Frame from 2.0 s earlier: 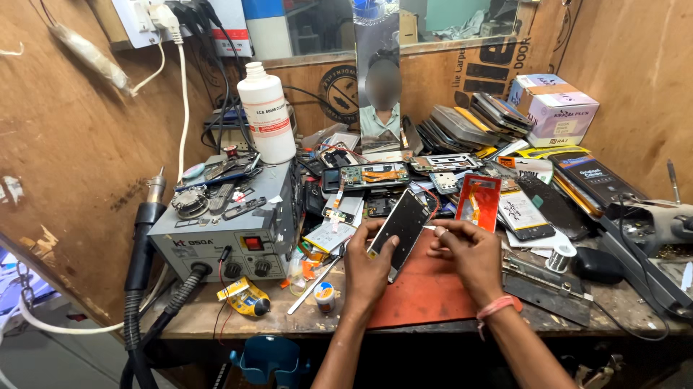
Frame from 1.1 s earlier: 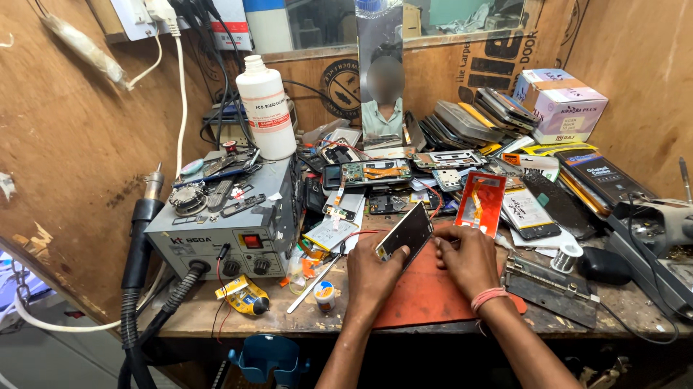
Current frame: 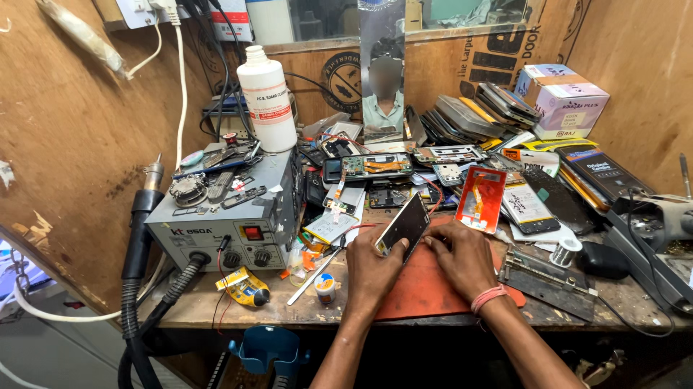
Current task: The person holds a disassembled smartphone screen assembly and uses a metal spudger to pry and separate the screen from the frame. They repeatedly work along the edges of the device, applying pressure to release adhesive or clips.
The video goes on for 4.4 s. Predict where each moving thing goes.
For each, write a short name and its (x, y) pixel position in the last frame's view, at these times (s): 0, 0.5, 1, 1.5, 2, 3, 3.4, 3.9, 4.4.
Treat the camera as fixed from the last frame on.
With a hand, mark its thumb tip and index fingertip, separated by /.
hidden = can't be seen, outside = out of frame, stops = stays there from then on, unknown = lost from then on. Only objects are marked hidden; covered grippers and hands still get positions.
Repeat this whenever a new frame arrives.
thin metal spudger: (426, 237) (425, 234) (427, 234) (418, 245) (422, 242) (429, 237) (440, 227) (435, 233) (423, 242)
right hand: (429, 240)/(430, 234) (430, 235)/(431, 230) (433, 236)/(433, 231) (423, 249)/(423, 243) (427, 246)/(428, 241) (434, 238)/(435, 234) (443, 231)/(444, 228) (439, 235)/(439, 233) (428, 247)/(428, 242)

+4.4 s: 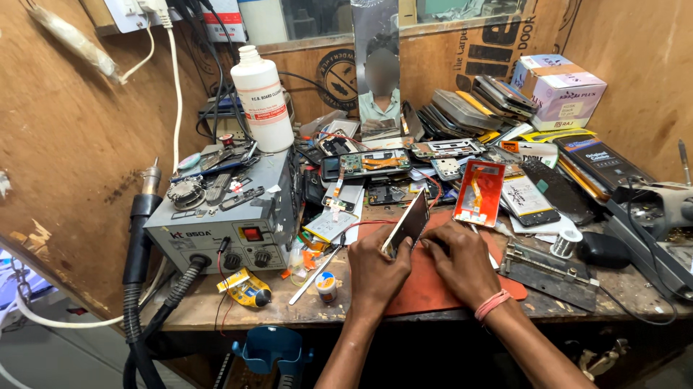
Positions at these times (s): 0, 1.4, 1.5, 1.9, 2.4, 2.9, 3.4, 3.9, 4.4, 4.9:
smartphone screen assembly: (407, 224) (408, 224) (408, 225) (396, 222) (400, 226) (392, 218) (405, 226) (409, 228) (400, 225) (402, 224)
thin metal spudger: (422, 239) (424, 241) (425, 238) (418, 250) (424, 239) (429, 231) (434, 224) (433, 231) (420, 245) (423, 239)
left hand: (407, 238)/(406, 228) (410, 234)/(407, 221) (410, 234)/(408, 223) (401, 232)/(398, 229) (402, 238)/(401, 232) (396, 231)/(393, 226) (404, 239)/(404, 228) stops
right hand: (427, 243)/(427, 238) (428, 244)/(429, 240) (429, 241)/(430, 236) (423, 253)/(422, 246) (426, 242)/(429, 239) (418, 258)/(417, 250) (438, 229)/(441, 223) (437, 235)/(438, 227) (425, 248)/(422, 242) (428, 242)/(428, 236)

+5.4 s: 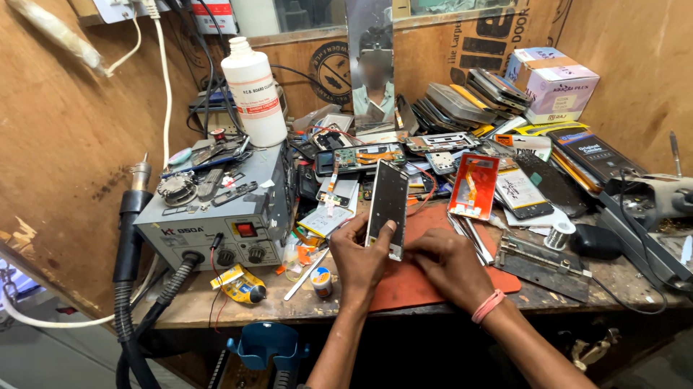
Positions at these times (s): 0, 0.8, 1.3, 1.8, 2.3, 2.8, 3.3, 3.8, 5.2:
smartphone screen assembly: (388, 209) (396, 218) (393, 220) (393, 220) (394, 220) (396, 220) (382, 214) (380, 210) (412, 203)
thin metal spudger: (417, 235) (416, 236) (411, 247) (409, 256) (407, 264) (405, 272) (403, 263) (408, 258) hidden
left hand: (392, 223)/(389, 218) (397, 232)/(387, 231) (396, 233)/(388, 234) (394, 233)/(386, 235) (394, 233)/(390, 231) (396, 233)/(390, 231) (388, 225)/(377, 229) (376, 216)/(375, 221) (392, 225)/(379, 211)
right hand: (413, 257)/(410, 249) (418, 237)/(418, 231) (417, 250)/(413, 243) (416, 268)/(412, 262) (417, 267)/(413, 261) (413, 271)/(410, 266) (410, 266)/(412, 272) (415, 263)/(414, 262) (432, 220)/(430, 212)

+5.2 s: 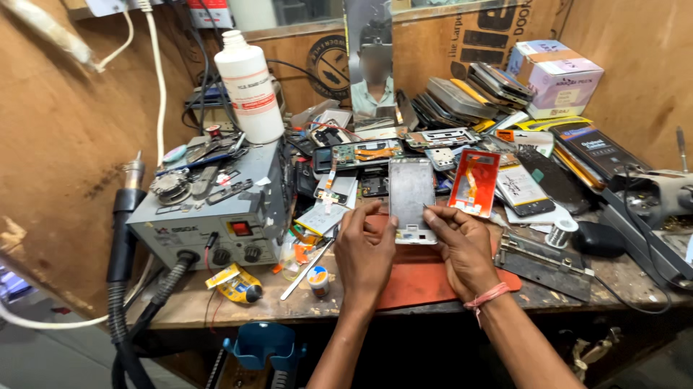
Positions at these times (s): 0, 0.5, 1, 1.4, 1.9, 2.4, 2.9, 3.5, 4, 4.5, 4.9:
smartphone screen assembly: (413, 201) (418, 201) (412, 207) (419, 206) (421, 211) (423, 210) (432, 204) (426, 204) (435, 210) (440, 207) (443, 208)
left hand: (392, 223)/(379, 209) (431, 252)/(427, 239) (434, 254)/(428, 245) (431, 252)/(432, 244) (436, 252)/(435, 246) (433, 251)/(433, 241) (416, 231)/(410, 224) (424, 258)/(425, 253) (419, 254)/(424, 249) (402, 238)/(402, 238) (416, 249)/(422, 225)
right hand: (432, 218)/(431, 210) (433, 216)/(434, 211) (432, 219)/(432, 215) (438, 218)/(437, 213) (439, 218)/(439, 214) (439, 217)/(439, 214) (444, 216)/(447, 212) (439, 216)/(443, 213) (446, 217)/(449, 215) (450, 216)/(453, 215) (451, 215)/(455, 214)

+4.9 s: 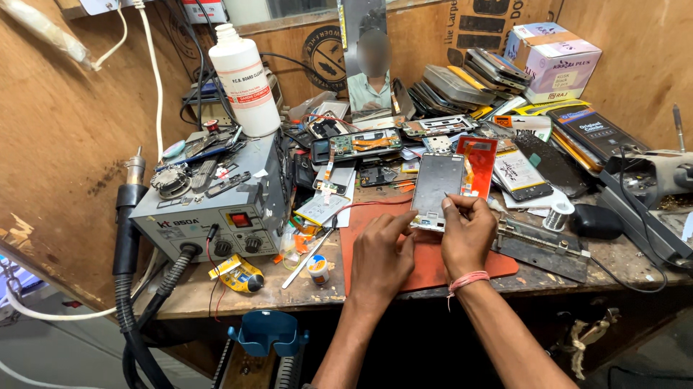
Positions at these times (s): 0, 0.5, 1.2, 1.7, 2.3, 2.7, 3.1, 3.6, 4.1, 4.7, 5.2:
smartphone screen assembly: (437, 193) (436, 194) (419, 191) (420, 191) (406, 198) (397, 197) (388, 194) (389, 188) (396, 199) stops
thin metal spudger: hidden (448, 199) hidden hidden hidden hidden hidden (446, 191) (427, 203) (431, 207) (427, 212)
left hand: (410, 236)/(415, 211) (415, 231)/(415, 222) (432, 324)/(438, 317) (439, 325)/(447, 323) (394, 200)/(401, 199) (393, 206)/(390, 199) (382, 198)/(382, 207) (392, 204)/(386, 199) (390, 206)/(394, 199) (390, 206)/(397, 203) (389, 204)/(394, 205)
right hand: (446, 201)/(449, 200) (445, 201)/(448, 201) (435, 205)/(437, 198) (436, 204)/(438, 196) (427, 205)/(425, 199) (439, 198)/(439, 191) (439, 196)/(438, 190) (446, 196)/(447, 195) (431, 211)/(431, 202) (432, 211)/(434, 206) (430, 215)/(430, 208)

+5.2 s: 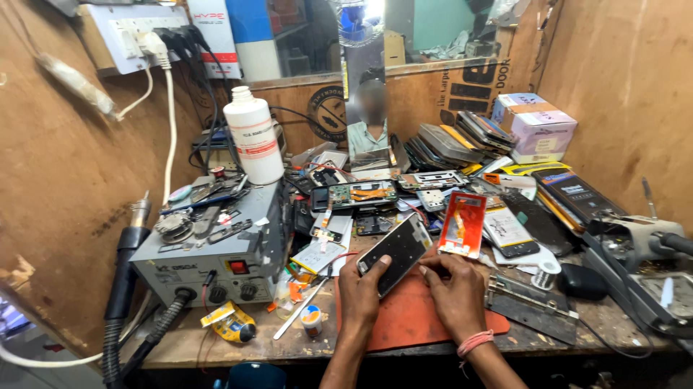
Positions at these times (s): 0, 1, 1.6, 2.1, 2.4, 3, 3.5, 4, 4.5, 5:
smartphone screen assembly: (394, 254) (413, 260) (411, 274) (404, 274) (408, 276) (409, 275) (417, 262) (395, 241) (399, 252) (399, 252)
thin metal spudger: (421, 266) (454, 256) (455, 266) (447, 267) (450, 265) (452, 265) (463, 261) (454, 251) (438, 266) (425, 273)
left hand: (384, 258)/(390, 259) (395, 253)/(390, 246) (345, 224)/(311, 192) (367, 222)/(334, 189) (370, 229)/(328, 187) (375, 242)/(322, 186) (393, 241)/(344, 214) (381, 247)/(378, 240) (385, 254)/(385, 247) (385, 252)/(381, 238)
right hand: (424, 269)/(424, 262) (434, 245)/(437, 241) (434, 256)/(436, 254) (428, 256)/(432, 256) (432, 256)/(434, 256) (432, 254)/(435, 255) (444, 247)/(443, 247) (440, 251)/(442, 247) (428, 264)/(432, 257) (421, 275)/(422, 272)

